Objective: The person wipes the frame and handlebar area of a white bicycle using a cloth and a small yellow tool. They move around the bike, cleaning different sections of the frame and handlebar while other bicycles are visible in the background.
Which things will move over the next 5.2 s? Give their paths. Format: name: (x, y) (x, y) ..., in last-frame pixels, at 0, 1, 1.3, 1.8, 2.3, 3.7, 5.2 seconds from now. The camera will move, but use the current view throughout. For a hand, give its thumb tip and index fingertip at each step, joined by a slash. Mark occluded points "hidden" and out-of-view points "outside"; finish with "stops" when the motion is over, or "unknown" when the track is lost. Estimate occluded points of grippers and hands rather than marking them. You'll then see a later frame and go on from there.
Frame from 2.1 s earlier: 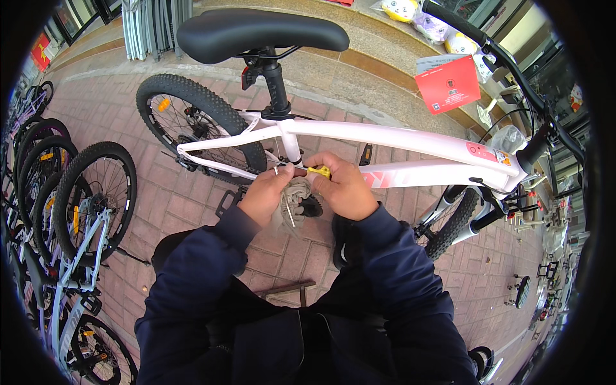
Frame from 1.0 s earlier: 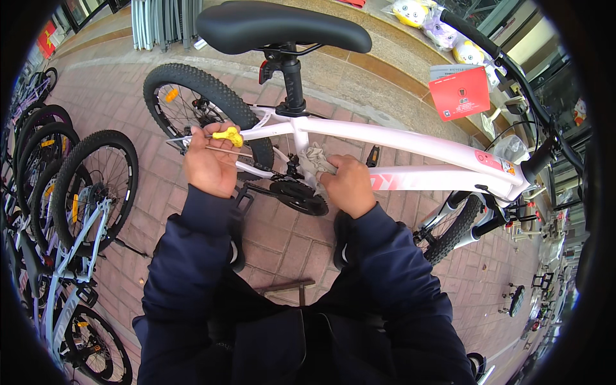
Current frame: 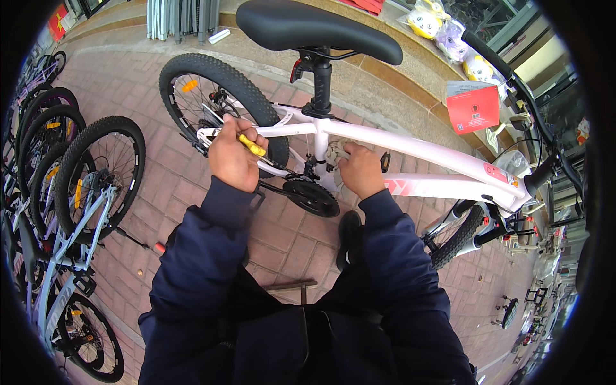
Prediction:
beige cloth rag: (336, 155) (334, 181) (319, 172) (340, 196) (304, 194) (319, 210) (436, 186)
small yellow tool with metal hex keys: (249, 143) (256, 149) (270, 160) (279, 147) (269, 167) (247, 176) (256, 179)
left hand: (225, 117)/(244, 125) (235, 116)/(254, 129) (265, 123)/(276, 138) (290, 141)/(294, 153) (278, 129)/(283, 142) (246, 132)/(257, 145) (260, 140)/(269, 153)
right hand: (339, 164)/(342, 159) (346, 184)/(346, 180) (338, 171)/(340, 168) (347, 177)/(353, 177) (296, 211)/(298, 210) (322, 220)/(325, 218) (464, 192)/(463, 172)

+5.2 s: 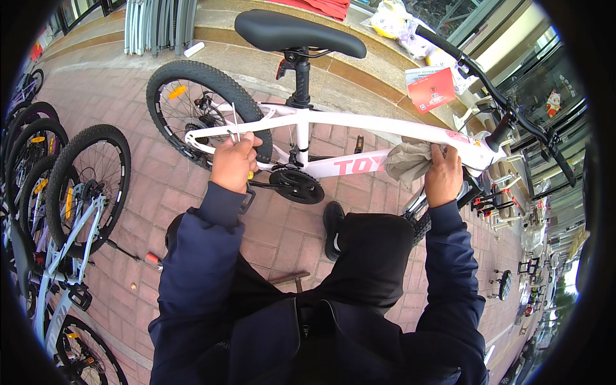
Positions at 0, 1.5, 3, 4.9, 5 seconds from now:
beige cloth rag: (408, 161) (317, 109) (323, 88) (324, 115) (324, 115)
small yellow tool with metal hex keys: (247, 167) (274, 151) (259, 140) (309, 187) (309, 188)
left hand: (250, 132)/(257, 143) (252, 122)/(270, 123) (243, 110)/(259, 113) unknown
right hand: (434, 162)/(430, 144) (334, 112)/(336, 99) (328, 93)/(335, 81) (299, 178)/(301, 179) (298, 179)/(300, 179)

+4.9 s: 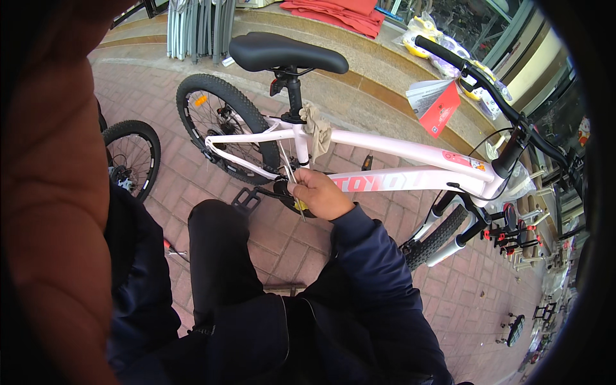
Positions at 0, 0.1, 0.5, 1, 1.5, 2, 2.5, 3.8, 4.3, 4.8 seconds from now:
beige cloth rag: (316, 131) (316, 131) (316, 131) (316, 131) (313, 121) (330, 109) (300, 116) (295, 117) (289, 120) (314, 127)
small yellow tool with metal hex keys: (298, 198) (298, 199) (296, 198) (291, 188) (282, 154) (277, 155) (269, 120) (272, 100) (275, 126) (279, 160)
right hand: (288, 188)/(293, 189) (287, 189)/(291, 190) (287, 188)/(292, 190) (284, 182)/(284, 176) (318, 131)/(326, 114) (344, 118)/(353, 111) (290, 142)/(292, 117) (313, 137)/(317, 119) stops

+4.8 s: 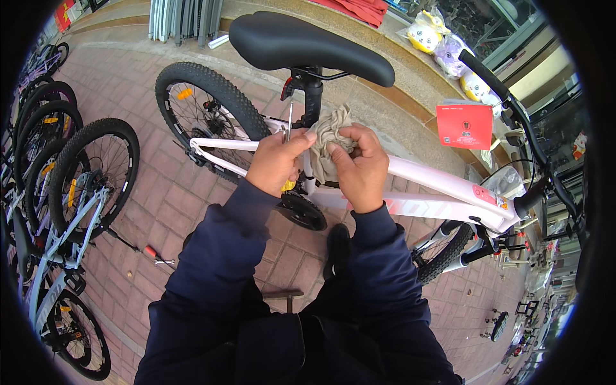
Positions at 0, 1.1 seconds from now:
small yellow tool with metal hex keys: (288, 179) (266, 163)
left hand: (307, 136)/(309, 141) (274, 126)/(278, 125)
right hand: (331, 148)/(341, 128) (325, 150)/(332, 142)

